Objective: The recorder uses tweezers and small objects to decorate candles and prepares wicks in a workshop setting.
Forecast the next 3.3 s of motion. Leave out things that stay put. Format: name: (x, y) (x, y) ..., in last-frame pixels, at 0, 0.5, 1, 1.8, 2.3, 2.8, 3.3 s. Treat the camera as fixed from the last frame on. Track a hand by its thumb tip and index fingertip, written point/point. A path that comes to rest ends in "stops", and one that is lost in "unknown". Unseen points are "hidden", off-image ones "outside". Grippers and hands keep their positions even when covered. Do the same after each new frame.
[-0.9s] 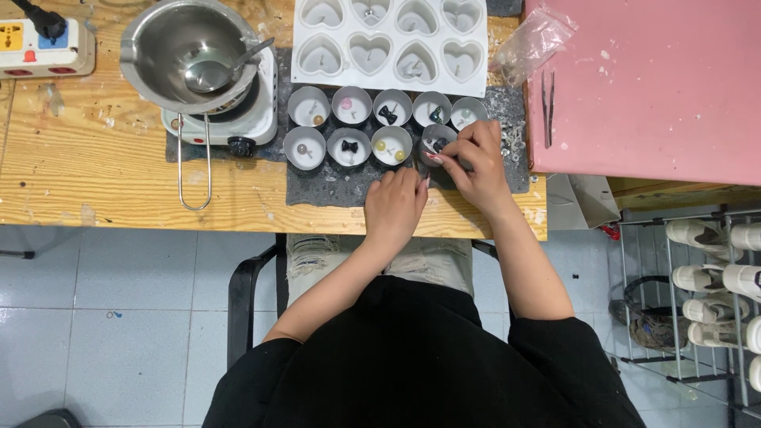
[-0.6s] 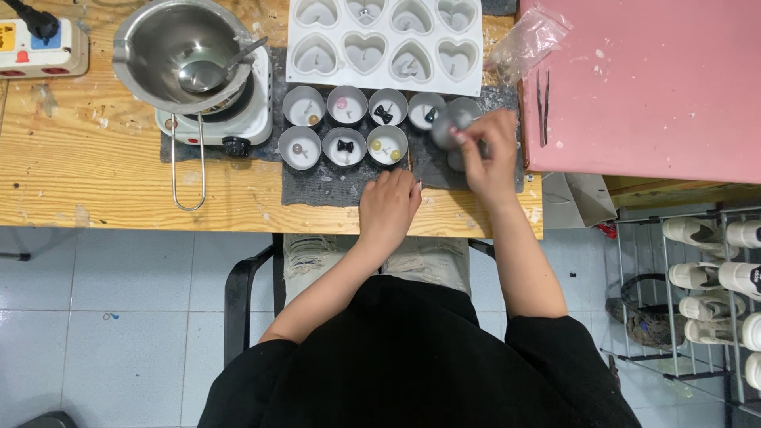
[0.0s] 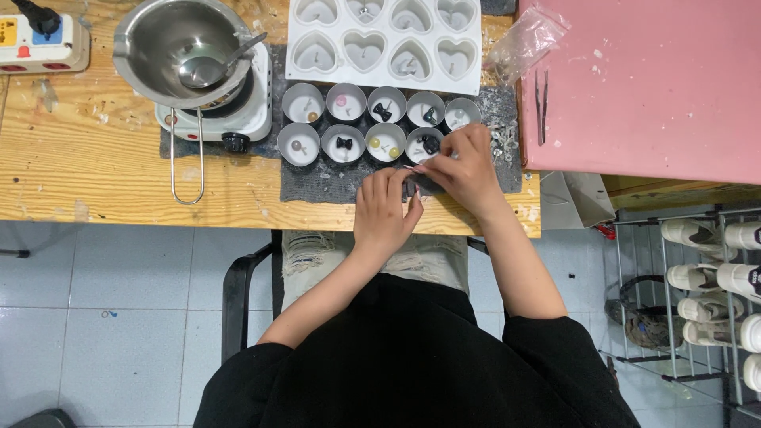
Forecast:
left hand: (416, 197)/(406, 176) (419, 205)/(414, 178) (440, 231)/(441, 177) (394, 211)/(399, 181) (368, 161)/(344, 116) (372, 161)/(352, 119) (343, 188)/(342, 173)
right hand: (420, 171)/(432, 166) (489, 162)/(498, 153) (485, 209)/(504, 189) (465, 189)/(490, 156) (409, 176)/(420, 127) (407, 166)/(419, 120) (466, 198)/(467, 194)

